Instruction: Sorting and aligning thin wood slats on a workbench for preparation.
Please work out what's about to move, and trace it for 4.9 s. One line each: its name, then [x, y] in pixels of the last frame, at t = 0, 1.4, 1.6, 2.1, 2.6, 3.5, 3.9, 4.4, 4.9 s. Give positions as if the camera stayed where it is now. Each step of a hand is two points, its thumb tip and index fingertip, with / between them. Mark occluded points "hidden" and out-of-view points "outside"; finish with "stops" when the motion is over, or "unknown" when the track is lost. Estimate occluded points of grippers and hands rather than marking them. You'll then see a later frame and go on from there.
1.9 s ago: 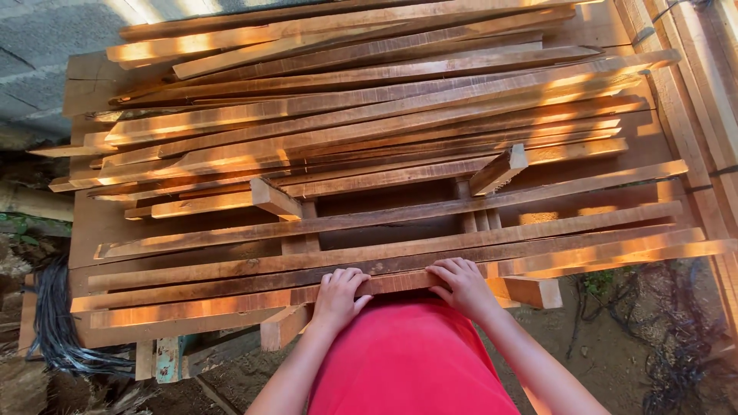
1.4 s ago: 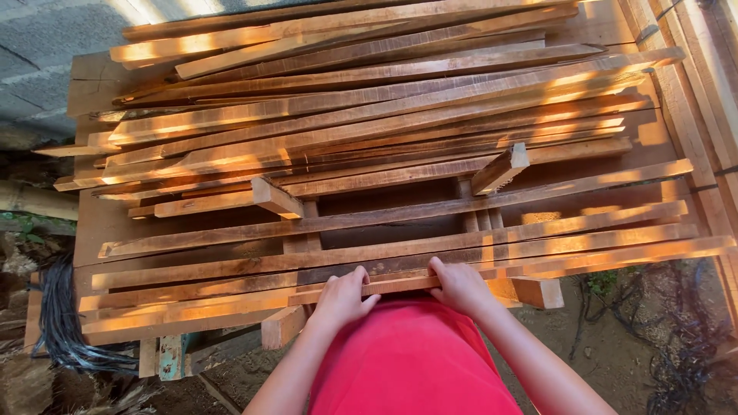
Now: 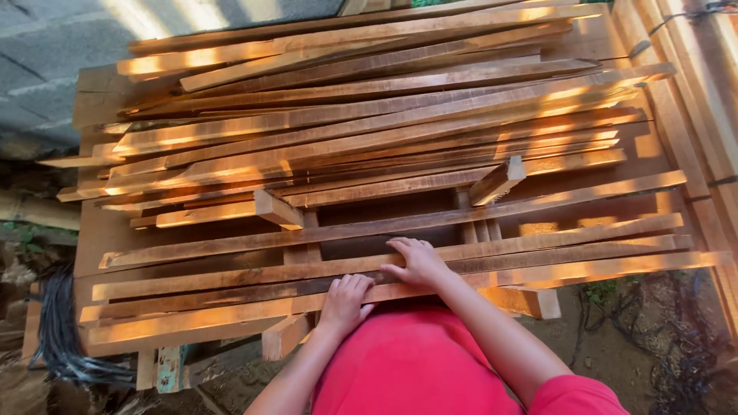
reddish wood slat: hidden [399, 269] [401, 272] [403, 286] [402, 285] [404, 284] [408, 285] [407, 283] [398, 285]
left hand: [373, 307]/[372, 283] [371, 288]/[368, 267] [371, 290]/[370, 268] [377, 302]/[374, 287] [380, 301]/[379, 279] [380, 297]/[382, 276] [384, 301]/[382, 279] [407, 296]/[388, 274] [419, 294]/[403, 272]
right hand: [384, 268]/[388, 244] [410, 282]/[407, 261] [411, 283]/[408, 262] [410, 298]/[417, 285] [409, 300]/[414, 283] [407, 293]/[407, 276] [399, 297]/[405, 277] [379, 241]/[403, 251] [381, 238]/[406, 254]

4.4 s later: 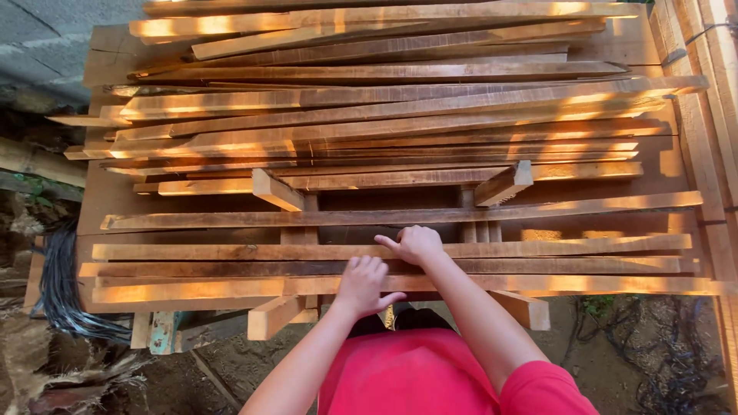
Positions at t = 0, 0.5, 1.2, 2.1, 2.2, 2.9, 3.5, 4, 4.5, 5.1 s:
dark wood slat with tapered end: [399, 217] [399, 217] [399, 217] [384, 237] [384, 248] [399, 271] [416, 228] [404, 223] stops
reddish wood slat: [401, 284] [393, 285] [396, 286] [396, 286] [396, 286] [396, 286] [407, 290] [399, 278] [403, 266] [399, 257]
left hand: [401, 296]/[383, 273] [413, 296]/[399, 272] [368, 250]/[356, 249] [368, 252]/[351, 228] [372, 260]/[358, 235] [378, 299]/[368, 259] [376, 305]/[376, 281] [373, 289]/[369, 274] [371, 281]/[369, 261] [370, 267]/[367, 249]
right hand: [377, 239]/[401, 251] [379, 236]/[403, 254] [374, 252]/[377, 249] [386, 249]/[387, 228] [388, 261]/[389, 240] [390, 277]/[395, 262] [391, 238]/[394, 221] [403, 295]/[407, 271] [404, 285]/[403, 263] [404, 268]/[400, 250]

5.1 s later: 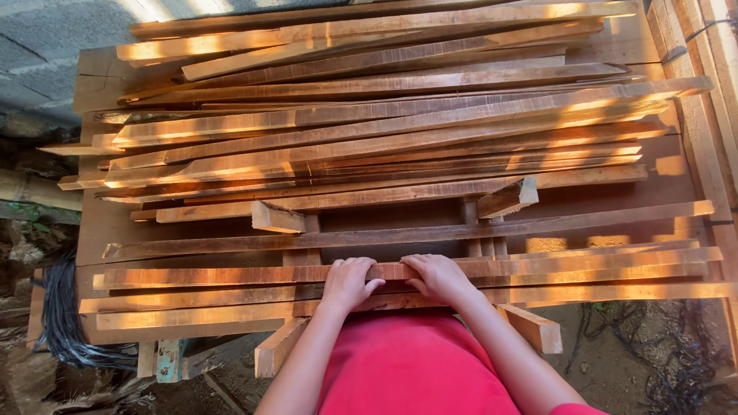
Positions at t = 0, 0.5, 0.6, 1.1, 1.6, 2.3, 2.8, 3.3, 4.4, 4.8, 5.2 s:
dark wood slat with tapered end: [407, 235] [407, 235] [407, 235] [407, 235] [407, 235] [407, 235] [405, 235] [404, 234] [400, 261] [398, 299] [405, 301]
left hand: [377, 282]/[374, 263] [380, 282]/[376, 261] [381, 282]/[377, 260] [382, 280]/[378, 260] [385, 277]/[377, 260] [386, 277]/[376, 258] [390, 278]/[376, 262] [390, 277]/[377, 260] [376, 278]/[359, 246] [374, 320]/[374, 300] [370, 318]/[372, 295]
right hand: [412, 283]/[407, 264] [410, 280]/[405, 259] [410, 282]/[405, 260] [411, 279]/[406, 258] [398, 270]/[409, 260] [396, 250]/[411, 262] [401, 236]/[409, 216] [398, 243]/[401, 227] [416, 275]/[419, 249] [421, 316]/[421, 294] [417, 315]/[414, 289]

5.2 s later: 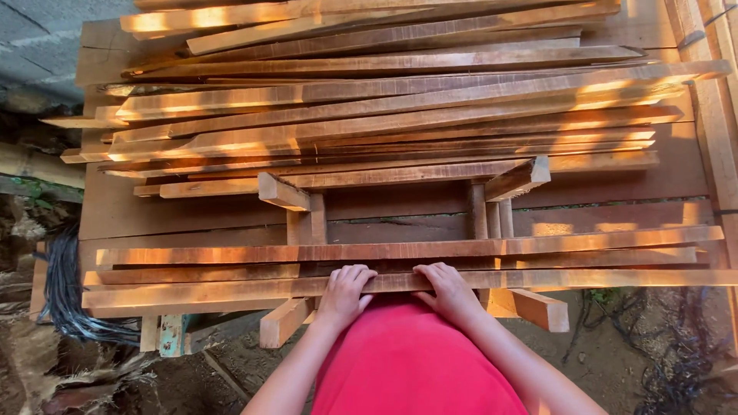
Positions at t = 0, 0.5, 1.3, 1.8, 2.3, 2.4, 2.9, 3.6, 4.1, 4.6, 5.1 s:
dark wood slat with tapered end: [406, 281] [404, 281] [404, 285] [406, 283] [406, 281] [406, 282] [405, 282] [406, 281] [406, 279] [404, 255] [406, 249]
reddish wood slat: [409, 250] [409, 250] [409, 250] [408, 251] [409, 250] [410, 251] [408, 248] [409, 249] [417, 218] [410, 218] [410, 218]
left hand: [370, 297]/[374, 275] [373, 295]/[371, 275] [377, 300]/[378, 271] [390, 295]/[393, 273] [390, 293]/[392, 272] [393, 293]/[394, 273] [386, 294]/[391, 271] [387, 294]/[390, 271] [386, 295]/[390, 271] [382, 271]/[385, 250] [387, 263]/[381, 243]
right hand: [418, 295]/[416, 269] [414, 302]/[411, 271] [401, 257]/[406, 239] [390, 252]/[408, 252] [389, 252]/[406, 244] [390, 252]/[408, 244] [406, 287]/[412, 263] [410, 262]/[408, 241] [406, 229]/[403, 212] [416, 270]/[409, 247] [408, 262]/[407, 239]

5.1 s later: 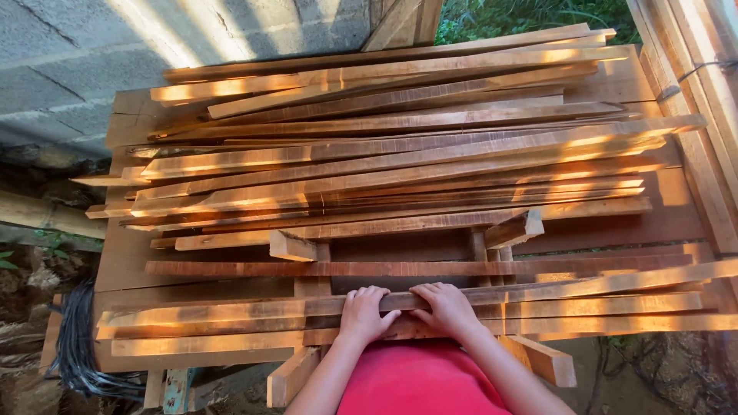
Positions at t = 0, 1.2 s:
dark wood slat with tapered end: [413, 301] [401, 126]
left hand: [394, 314]/[388, 294] [356, 137]/[346, 128]
right hand: [415, 313]/[413, 290] [420, 126]/[432, 122]

